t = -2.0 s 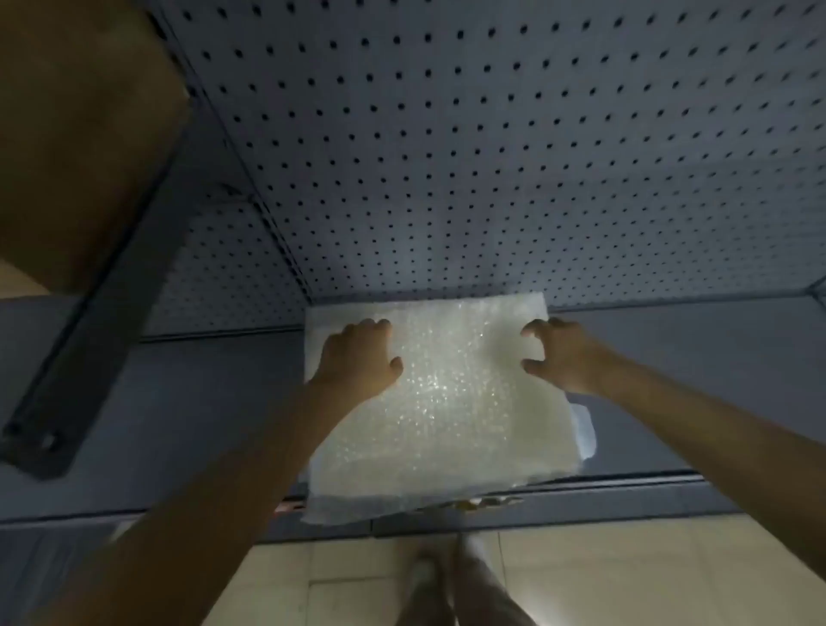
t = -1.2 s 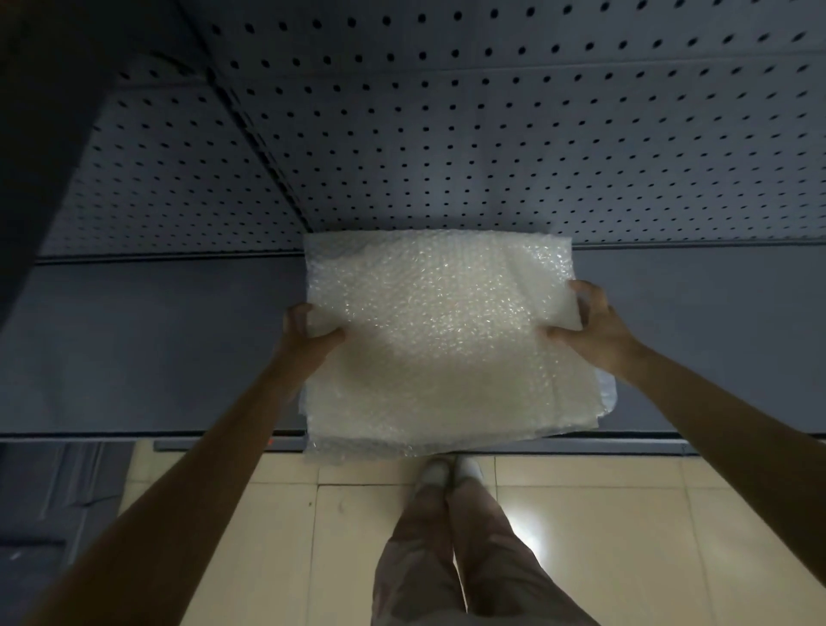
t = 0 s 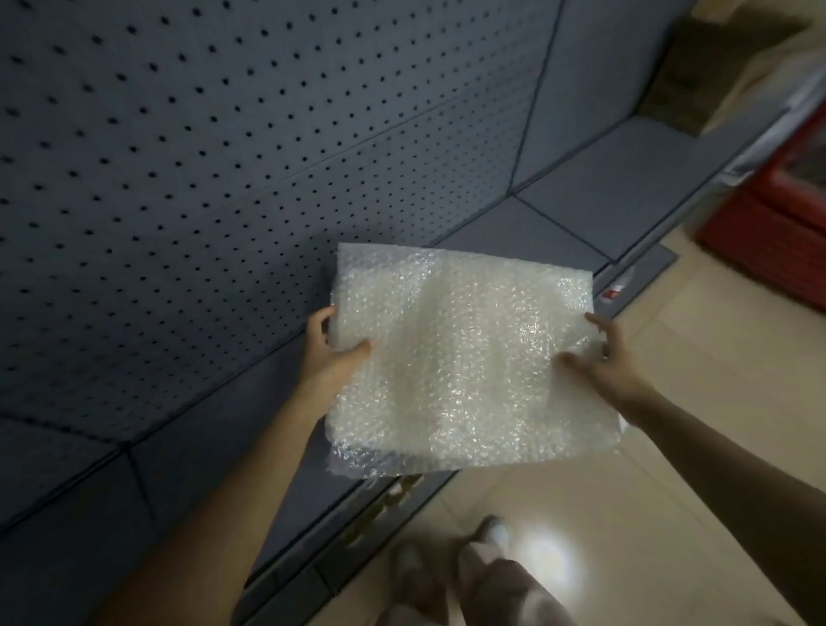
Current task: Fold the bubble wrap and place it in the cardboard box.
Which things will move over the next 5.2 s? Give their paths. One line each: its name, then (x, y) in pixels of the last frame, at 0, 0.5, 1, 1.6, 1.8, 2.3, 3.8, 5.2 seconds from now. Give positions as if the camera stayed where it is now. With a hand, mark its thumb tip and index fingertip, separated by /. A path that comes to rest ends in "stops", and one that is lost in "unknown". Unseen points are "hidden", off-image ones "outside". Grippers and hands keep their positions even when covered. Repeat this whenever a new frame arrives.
stack of bubble wrap sheets: (469, 359) (780, 371) outside outside outside outside (698, 132) (670, 132)
left hand: (374, 341)/(342, 312) (699, 293)/(675, 250) outside outside outside outside (653, 145)/(622, 143) (633, 144)/(610, 143)
right hand: (563, 353)/(586, 318) outside outside outside outside outside (713, 117)/(702, 101) (684, 118)/(674, 104)

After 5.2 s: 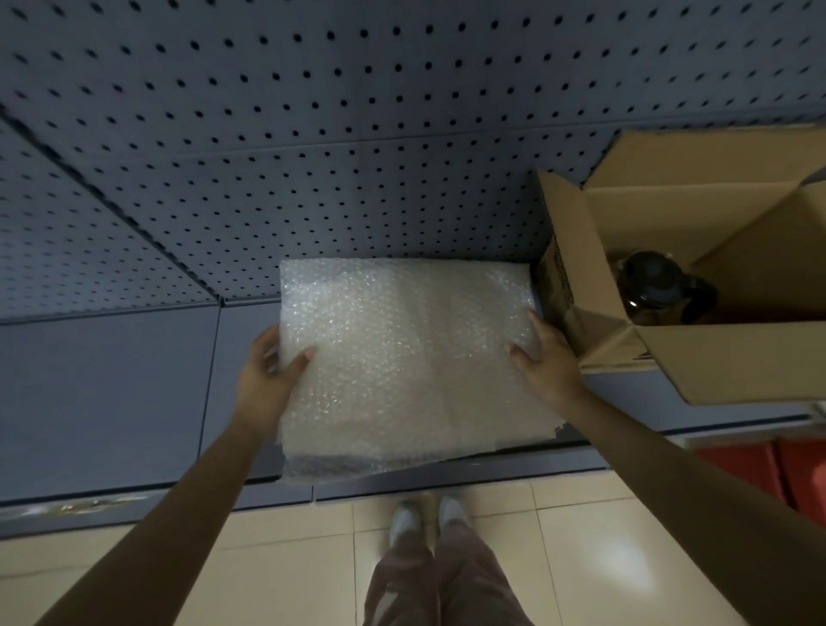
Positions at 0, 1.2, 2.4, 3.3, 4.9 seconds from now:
stack of bubble wrap sheets: (413, 361) (420, 395) stops
bubble wrap sheet: hidden (401, 347) (427, 364) (427, 365) (285, 263)
left hand: (313, 349)/(290, 327) (315, 339)/(263, 284) (324, 365)/(292, 342) (333, 360)/(301, 335) (263, 285)/(258, 125)
right hand: (509, 343)/(530, 307) (484, 326)/(491, 297) (533, 357)/(537, 329) (522, 352)/(540, 308) (341, 306)/(289, 180)

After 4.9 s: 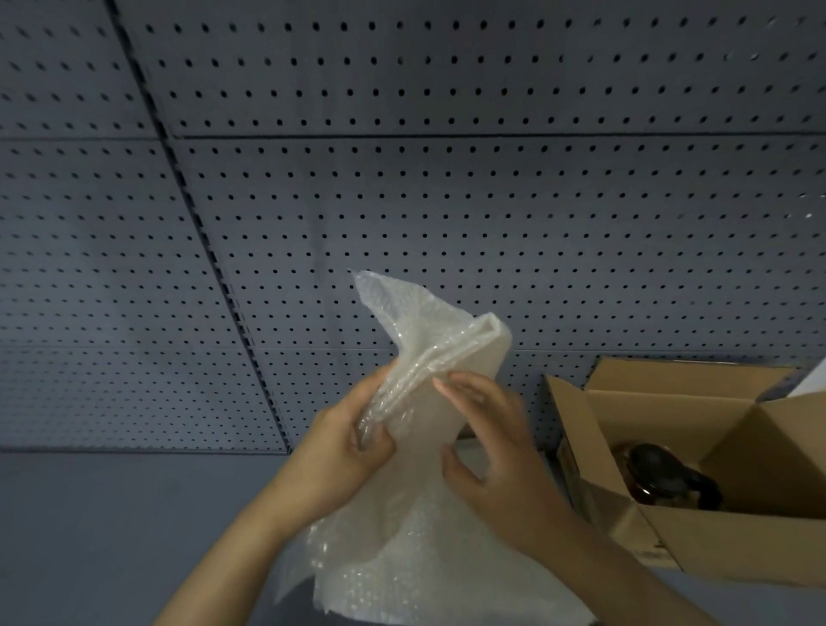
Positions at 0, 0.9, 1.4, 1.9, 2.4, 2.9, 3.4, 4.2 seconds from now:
bubble wrap sheet: (410, 419) (425, 520) (427, 510) (431, 507) (440, 508) (450, 516) (449, 527) (451, 535)
left hand: (392, 431)/(415, 362) (415, 487)/(446, 474) (419, 470)/(426, 459) (427, 506)/(434, 448) (427, 513)/(434, 449) (429, 524)/(424, 473) (423, 546)/(428, 489) (413, 578)/(429, 524)
right hand: (432, 447)/(423, 383) (455, 500)/(472, 487) (462, 474)/(468, 460) (469, 465)/(475, 457) (471, 469)/(478, 456) (470, 497)/(478, 476) (478, 553)/(474, 490) (481, 550)/(473, 511)

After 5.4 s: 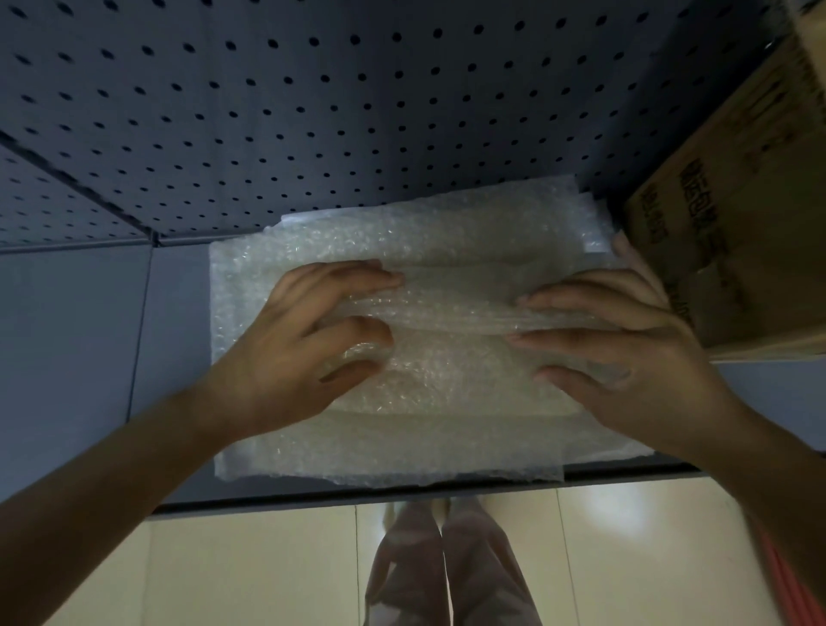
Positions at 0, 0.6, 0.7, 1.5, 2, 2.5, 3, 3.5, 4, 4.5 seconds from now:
bubble wrap sheet: (452, 338) (450, 354) (449, 357) (443, 362) (456, 334) (458, 310) hidden hidden outside outside
left hand: (389, 363)/(388, 336) (381, 398)/(390, 369) (382, 399)/(390, 378) (382, 416)/(394, 379) (376, 377)/(389, 292) (345, 378)/(357, 256) unknown
right hand: (529, 367)/(508, 333) (530, 374)/(508, 378) (530, 378)/(506, 384) (518, 432)/(511, 401) (543, 359)/(520, 295) (616, 368)/(612, 291) unknown

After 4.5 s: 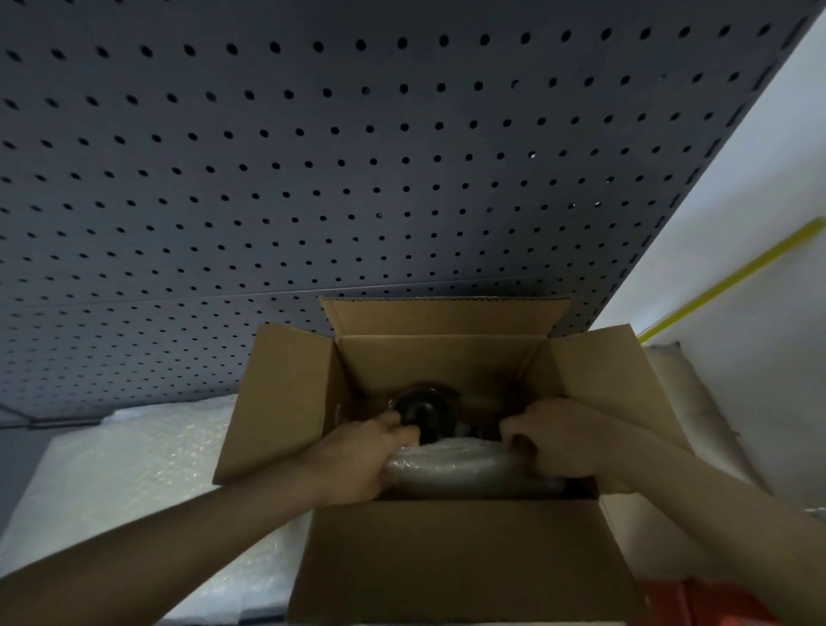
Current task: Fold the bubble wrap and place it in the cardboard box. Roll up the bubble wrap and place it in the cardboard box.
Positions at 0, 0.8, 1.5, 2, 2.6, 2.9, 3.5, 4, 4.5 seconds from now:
bubble wrap sheet: (465, 470) (399, 466) (399, 466) (399, 466) hidden hidden hidden hidden hidden
bubble wrap sheet: (136, 490) (136, 490) (166, 510) (150, 509) (48, 504) (12, 494) (8, 514) (11, 512) (30, 514)
left hand: (407, 472)/(423, 450) (238, 413)/(259, 395) (156, 537)/(174, 483) (149, 527)/(164, 476) (44, 496)/(64, 462) outside outside outside (25, 490)/(49, 447)
right hand: (532, 453)/(514, 449) (382, 407)/(362, 388) (252, 525)/(297, 505) (235, 529)/(260, 514) outside/(1, 531) outside outside outside/(24, 493) (7, 537)/(22, 495)

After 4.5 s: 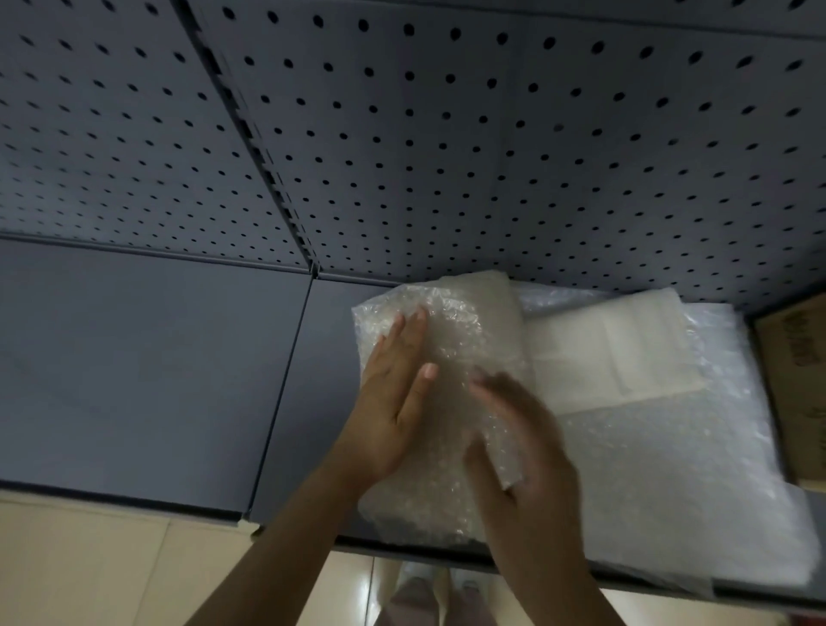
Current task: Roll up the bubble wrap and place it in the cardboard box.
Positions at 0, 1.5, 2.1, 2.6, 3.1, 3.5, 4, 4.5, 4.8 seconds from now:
bubble wrap sheet: (445, 400) (663, 438) (613, 425) (575, 417) (530, 411) (533, 412) (546, 414) (661, 384) outside
left hand: (431, 364)/(419, 308) (646, 405)/(643, 345) (600, 385)/(583, 328) (566, 372)/(546, 314) (535, 377)/(525, 320) (518, 365)/(508, 319) (534, 361)/(488, 300) (622, 370)/(590, 279) outside
right hand: (462, 432)/(467, 375) (666, 416)/(690, 387) (601, 395)/(652, 322) (567, 389)/(601, 313) (541, 373)/(545, 312) (519, 370)/(531, 312) (559, 379)/(555, 326) (629, 429)/(672, 349) outside

